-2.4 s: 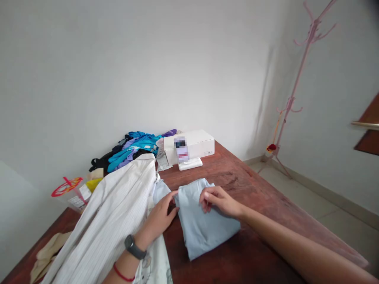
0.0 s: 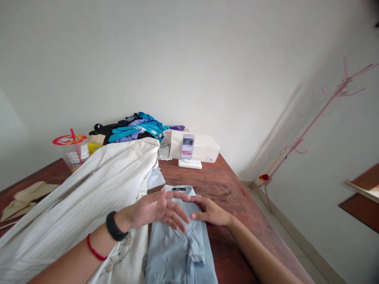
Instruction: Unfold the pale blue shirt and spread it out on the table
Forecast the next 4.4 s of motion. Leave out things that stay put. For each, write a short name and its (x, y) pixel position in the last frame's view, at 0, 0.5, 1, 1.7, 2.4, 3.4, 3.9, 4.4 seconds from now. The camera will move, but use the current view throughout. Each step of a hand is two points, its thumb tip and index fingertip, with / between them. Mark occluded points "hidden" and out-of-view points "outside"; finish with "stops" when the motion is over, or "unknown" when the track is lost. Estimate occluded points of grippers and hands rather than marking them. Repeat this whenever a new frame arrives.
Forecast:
left hand: (167, 188)/(189, 201) (181, 203)/(182, 207) (180, 211)/(183, 212) (180, 211)/(183, 213) (181, 211)/(184, 212) (181, 211)/(183, 212) (182, 212)/(184, 213) (182, 216)/(184, 212)

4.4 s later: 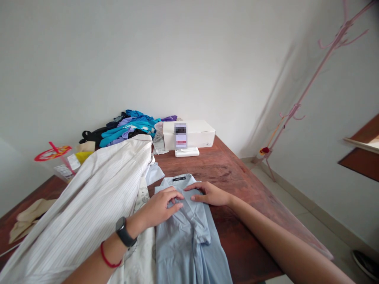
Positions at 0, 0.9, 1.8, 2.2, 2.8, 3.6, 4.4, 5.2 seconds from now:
pale blue shirt: (189, 233) (189, 233) (191, 233) (182, 219) (182, 217) (184, 218) (199, 212) (199, 212)
left hand: (183, 205)/(185, 201) (187, 243)/(192, 204) (179, 210)/(182, 213) (156, 174)/(154, 175) (178, 199)/(187, 194) (185, 205)/(185, 205) (181, 204)/(172, 213) (180, 206)/(175, 212)
right hand: (191, 200)/(184, 191) (192, 201)/(185, 191) (193, 186)/(185, 191) (192, 195)/(189, 180) (193, 194)/(188, 176) (194, 191)/(194, 193) (227, 156)/(228, 157) (205, 171)/(209, 176)

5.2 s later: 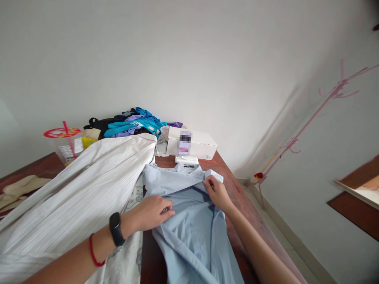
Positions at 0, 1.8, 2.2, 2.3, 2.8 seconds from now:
pale blue shirt: (191, 222) (187, 220) (182, 218) stops
left hand: (173, 212)/(167, 217) (152, 169)/(146, 154) (140, 159)/(129, 147) (139, 160)/(131, 149) (146, 162)/(138, 150)
right hand: (204, 182)/(206, 188) (210, 186)/(214, 173) (216, 179)/(213, 181) (219, 176)/(217, 179) (222, 173)/(222, 169)

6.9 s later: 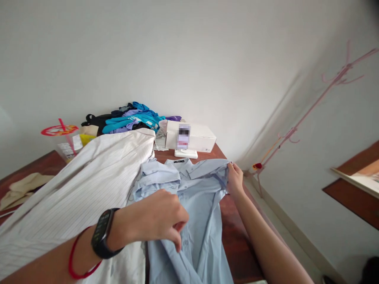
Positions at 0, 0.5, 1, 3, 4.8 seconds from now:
pale blue shirt: (191, 211) (182, 198) (173, 198) (149, 220) (94, 198)
left hand: (185, 246)/(175, 238) (200, 274)/(188, 269) (202, 274)/(197, 273) (165, 191)/(160, 167) (145, 158)/(139, 146)

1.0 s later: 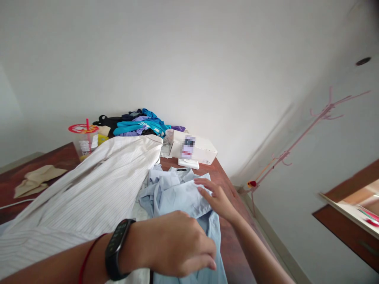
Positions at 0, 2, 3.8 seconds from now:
pale blue shirt: (184, 201) (156, 222) (104, 195)
left hand: (213, 266)/(208, 268) (170, 196)/(166, 173) (154, 162)/(149, 150)
right hand: (198, 191)/(195, 185) outside (195, 189)/(190, 190)

